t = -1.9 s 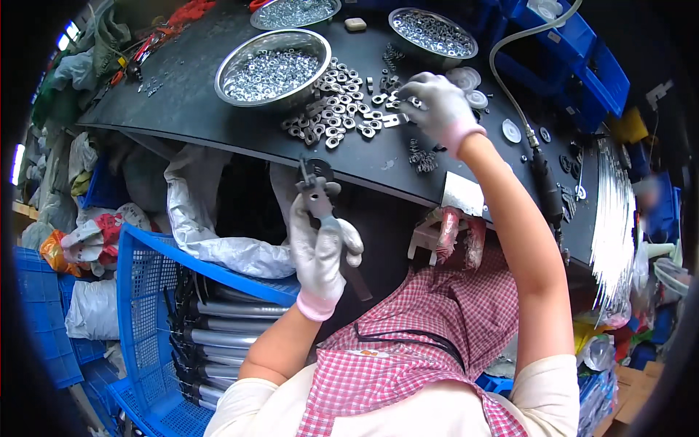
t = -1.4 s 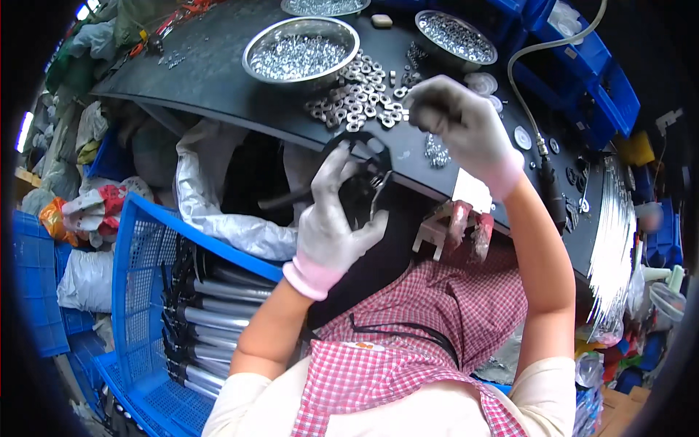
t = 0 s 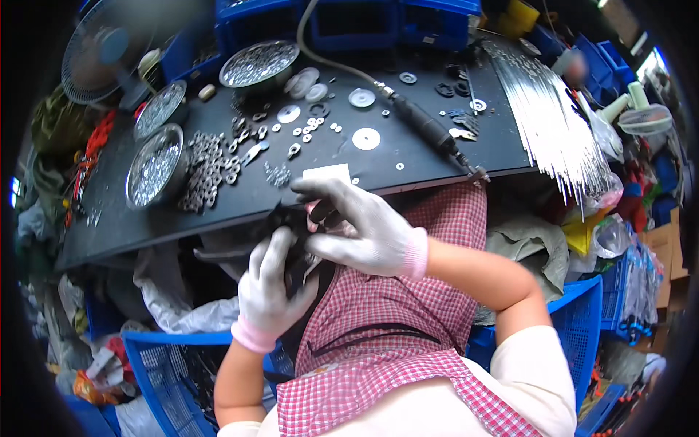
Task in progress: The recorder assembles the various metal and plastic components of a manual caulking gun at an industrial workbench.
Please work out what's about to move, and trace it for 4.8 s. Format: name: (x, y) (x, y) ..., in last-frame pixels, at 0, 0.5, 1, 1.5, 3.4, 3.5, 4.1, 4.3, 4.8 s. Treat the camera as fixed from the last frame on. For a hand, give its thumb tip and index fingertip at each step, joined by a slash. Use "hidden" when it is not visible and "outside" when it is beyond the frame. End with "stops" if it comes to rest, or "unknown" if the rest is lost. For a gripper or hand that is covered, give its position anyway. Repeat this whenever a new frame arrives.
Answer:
black caulking gun handle frame: (278, 232) (261, 266) (250, 269) (312, 256) (308, 264) (306, 265) (262, 300) (275, 313) (294, 299)
long steel plunger rod: hidden hidden (539, 108) (429, 195) (381, 218) (379, 218) (396, 267) (397, 281) (410, 258)
left hand: (306, 272)/(283, 232) (283, 299)/(251, 259) (277, 304)/(235, 258) (235, 302)/(313, 218) (260, 272)/(314, 230) (259, 273)/(314, 232) (206, 310)/(278, 256) (217, 320)/(296, 268) (237, 308)/(295, 259)
right hand: (319, 247)/(301, 189) (522, 133)/(525, 121) (535, 117)/(529, 121) (476, 165)/(459, 153) (421, 202)/(406, 200) (416, 205)/(406, 187) (391, 268)/(378, 258) (395, 282)/(388, 278) (405, 266)/(397, 242)

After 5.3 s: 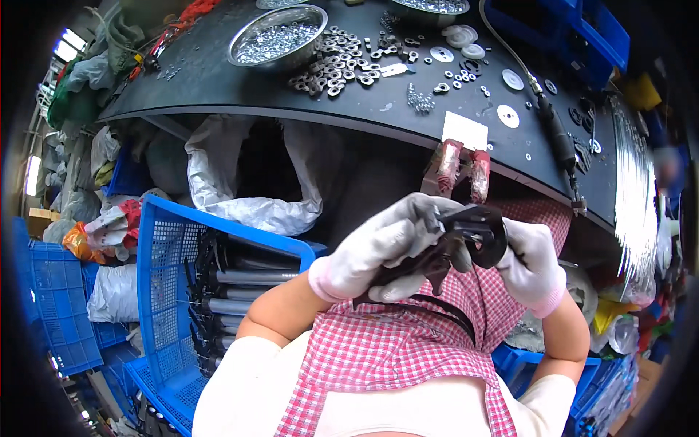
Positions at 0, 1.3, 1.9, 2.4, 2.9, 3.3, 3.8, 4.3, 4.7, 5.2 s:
black caulking gun handle frame: (450, 236) (438, 219) (434, 219) (404, 215) (448, 234) (435, 225) (427, 228) (424, 225) (422, 226) (419, 228)
long steel plunger rod: hidden (542, 231) (536, 239) (491, 233) (487, 210) (466, 207) (454, 213) (459, 212) (459, 216) (461, 231)
left hand: (406, 215)/(459, 201) (370, 192)/(436, 204) (393, 195)/(448, 199) (355, 199)/(414, 202) (417, 213)/(451, 225) (415, 220)/(440, 208) (418, 218)/(441, 205) (410, 210)/(437, 207) (410, 209)/(435, 210) (406, 210)/(430, 208)
right hand: (487, 241)/(474, 226) (485, 234)/(485, 201) (478, 239)/(475, 202) (486, 238)/(476, 209) (465, 234)/(470, 186) (451, 232)/(451, 190) (446, 230)/(446, 183) (438, 224)/(443, 174) (437, 223)/(446, 176) (432, 224)/(446, 207)

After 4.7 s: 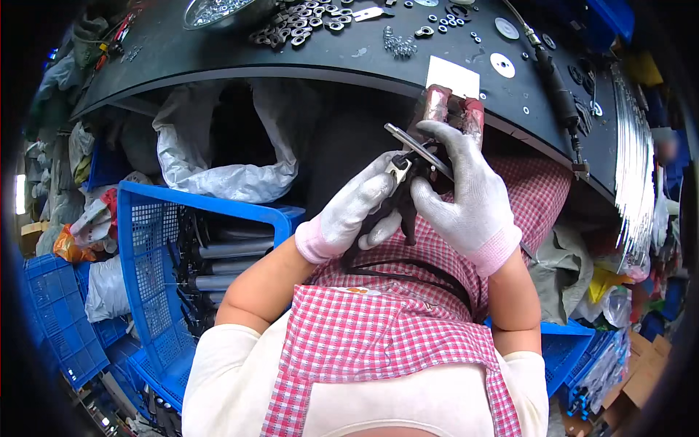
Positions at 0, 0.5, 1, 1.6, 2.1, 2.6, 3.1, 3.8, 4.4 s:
black caulking gun handle frame: (404, 186) (400, 188) (402, 186) (403, 187) (386, 169) (377, 179) (398, 190) (401, 199) (400, 199)
long steel plunger rod: (448, 175) (450, 192) (446, 190) (444, 191) (474, 168) (485, 212) (476, 211) (494, 211) (481, 217)
left hand: (388, 168)/(420, 167) (383, 168)/(413, 165) (384, 171)/(415, 163) (385, 170)/(416, 167) (340, 151)/(400, 154) (322, 165)/(395, 162) (346, 172)/(410, 168) (364, 181)/(425, 185) (357, 195)/(416, 186)
right hand: (422, 182)/(432, 128) (416, 184)/(432, 163) (419, 177)/(433, 165) (419, 183)/(435, 172) (484, 185)/(477, 153) (480, 217)/(476, 193) (479, 217)/(466, 194) (464, 213)/(457, 191) (488, 228)/(470, 209)

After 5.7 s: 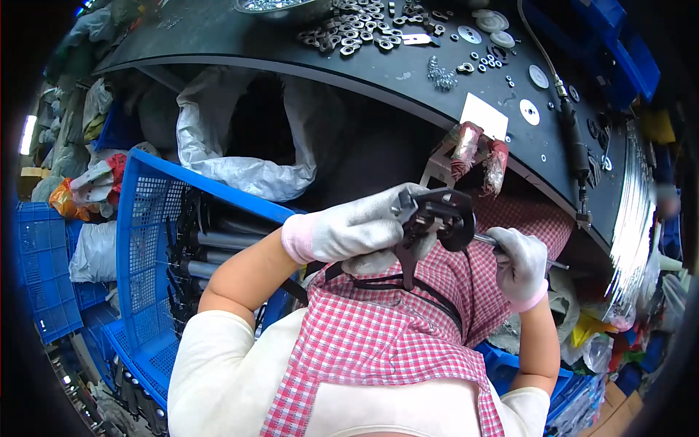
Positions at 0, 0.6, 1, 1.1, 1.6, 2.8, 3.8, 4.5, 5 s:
black caulking gun handle frame: (428, 219) (459, 249) (414, 213) (414, 213) (416, 219) (390, 134) (351, 113) (399, 155) (526, 214)
long steel plunger rod: (494, 241) (438, 245) (415, 216) (414, 217) (411, 226) (401, 155) (362, 127) (318, 86) (393, 128)
left hand: (402, 233)/(440, 208) (435, 255)/(464, 231) (365, 208)/(424, 202) (364, 208)/(422, 213) (325, 193)/(426, 207) (375, 145)/(358, 100) (339, 119)/(321, 95) (397, 159)/(364, 131) (464, 260)/(480, 192)
right hand: (496, 250)/(488, 236) (479, 259)/(467, 245) (504, 249)/(504, 241) (506, 249)/(506, 242) (500, 254)/(500, 255) (448, 271)/(438, 270) (462, 267)/(451, 274) (453, 199)/(443, 187) (574, 238)/(552, 203)

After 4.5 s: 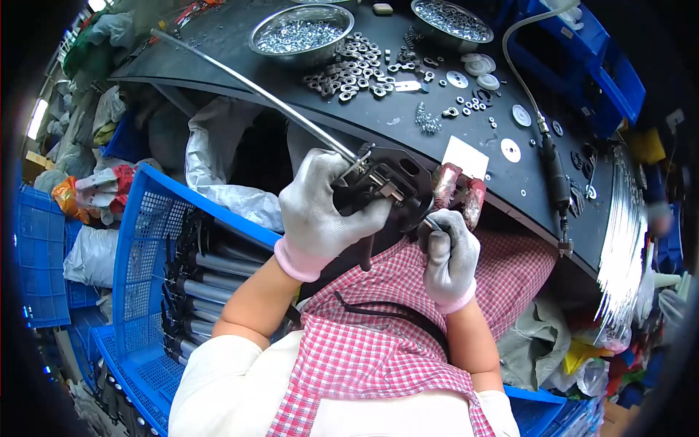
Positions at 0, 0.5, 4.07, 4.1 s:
black caulking gun handle frame: (380, 191) (490, 239) (434, 225) (434, 225)
long steel plunger rod: (317, 131) (376, 168) (441, 204) (441, 204)
left hand: (382, 195)/(353, 170) (440, 284)/(451, 223) (374, 239)/(370, 228) (375, 224)/(371, 217)
right hand: (429, 230)/(423, 220) (546, 261)/(527, 231) (510, 259)/(507, 252) (512, 264)/(509, 256)

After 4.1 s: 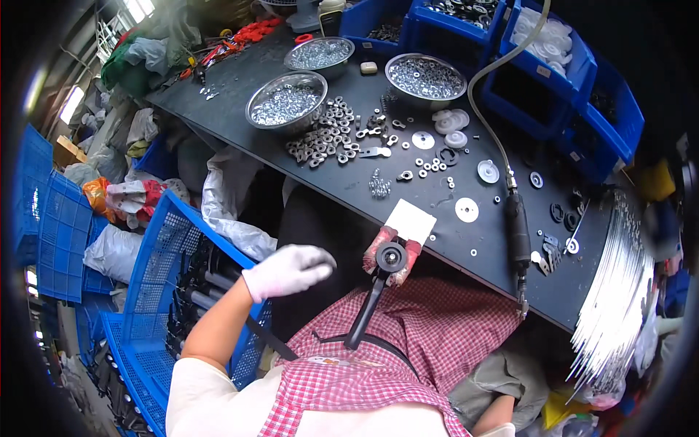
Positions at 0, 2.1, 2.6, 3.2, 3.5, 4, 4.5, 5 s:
black caulking gun handle frame: (382, 273) (375, 282) (374, 291) (379, 291) (375, 295) (366, 298) (371, 302) (380, 301)
black round barrel cap: hidden (554, 170) (523, 179) (428, 292) (404, 259) (386, 261) (386, 260) (397, 257)
left hand: (328, 268)/(331, 262) (396, 269)/(395, 257) (401, 266)/(395, 254) (396, 282)/(403, 243) (395, 282)/(396, 217) (394, 291)/(391, 234) (400, 289)/(383, 231) (413, 284)/(398, 226)
right hand: (484, 314)/(485, 306) (547, 161)/(548, 155) (518, 162)/(516, 156) (416, 278)/(430, 253) (412, 245)/(417, 235) (501, 226)/(504, 220) (554, 180)/(565, 168) (414, 263)/(388, 236)

